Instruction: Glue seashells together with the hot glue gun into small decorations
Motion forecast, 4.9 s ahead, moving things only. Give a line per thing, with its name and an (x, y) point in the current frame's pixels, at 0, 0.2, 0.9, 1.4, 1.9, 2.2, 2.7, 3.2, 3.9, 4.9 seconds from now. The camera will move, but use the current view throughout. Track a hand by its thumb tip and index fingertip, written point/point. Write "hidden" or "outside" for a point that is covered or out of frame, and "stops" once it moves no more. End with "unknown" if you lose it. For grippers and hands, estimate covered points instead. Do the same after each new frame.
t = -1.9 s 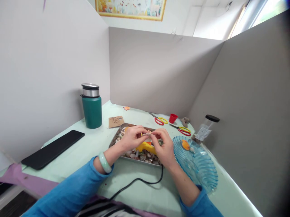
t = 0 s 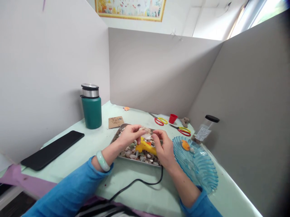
yellow hot glue gun: (145, 147) (144, 145) (158, 130) (154, 133) (155, 133) (155, 133) (154, 135) stops
white scallop shell piece with red speckles: (146, 133) (140, 126) (137, 124) stops
left hand: (147, 131)/(146, 134) (142, 124)/(140, 128) (141, 124)/(139, 128) (141, 124)/(140, 128) (140, 124)/(140, 129) (141, 124)/(140, 129) (141, 124)/(141, 129) (141, 124)/(141, 128) (140, 123)/(140, 127) (140, 124)/(138, 130)
right hand: (154, 136)/(153, 134) (147, 149)/(150, 144) (153, 137)/(152, 134) (149, 139)/(149, 138) (149, 140)/(149, 138) (149, 140)/(149, 138) (149, 140)/(150, 136) stops

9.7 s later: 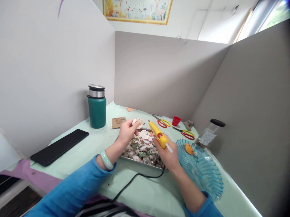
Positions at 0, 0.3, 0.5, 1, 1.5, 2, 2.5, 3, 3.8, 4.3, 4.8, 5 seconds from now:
yellow hot glue gun: (159, 135) (150, 140) (147, 145) (148, 148) stops
white scallop shell piece with red speckles: (137, 123) (137, 122) (139, 124) (149, 133) (149, 136) stops
left hand: (140, 122)/(138, 128) (139, 121)/(137, 127) (141, 123)/(139, 129) (149, 131)/(149, 135) (147, 128)/(148, 130) (148, 129)/(148, 132) (148, 129)/(148, 134) (147, 130)/(148, 135) (150, 133)/(150, 136) (150, 134)/(150, 136) (151, 136)/(151, 137) (152, 137)/(152, 136)
right hand: (155, 140)/(156, 136) (150, 145)/(151, 139) (147, 151)/(150, 144) (156, 137)/(154, 139) stops

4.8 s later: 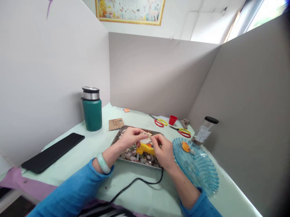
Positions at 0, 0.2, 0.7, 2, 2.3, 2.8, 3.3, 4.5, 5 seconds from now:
left hand: (148, 136)/(148, 137) (149, 137)/(149, 137) (148, 135)/(148, 135) (147, 135)/(147, 136) (148, 135)/(148, 136) (147, 139)/(147, 138) (149, 136)/(148, 135) (149, 136)/(147, 132) (147, 135)/(145, 130)

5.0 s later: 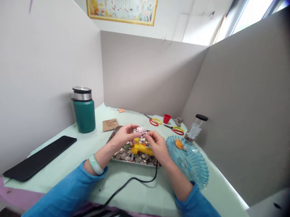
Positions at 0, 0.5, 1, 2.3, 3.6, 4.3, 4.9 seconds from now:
white scallop shell piece with red speckles: (140, 133) (140, 132) (143, 133) (179, 143) hidden (175, 143) (175, 143)
left hand: (141, 134)/(140, 129) (141, 135)/(139, 133) (142, 134)/(140, 134) (141, 134)/(141, 137) (135, 128)/(133, 136) (120, 122)/(116, 129) (123, 89)/(129, 101)
right hand: (147, 135)/(146, 138) (141, 138)/(146, 132) (142, 138)/(148, 130) (177, 146)/(183, 146) (157, 129)/(161, 127) (110, 113)/(113, 112) unknown

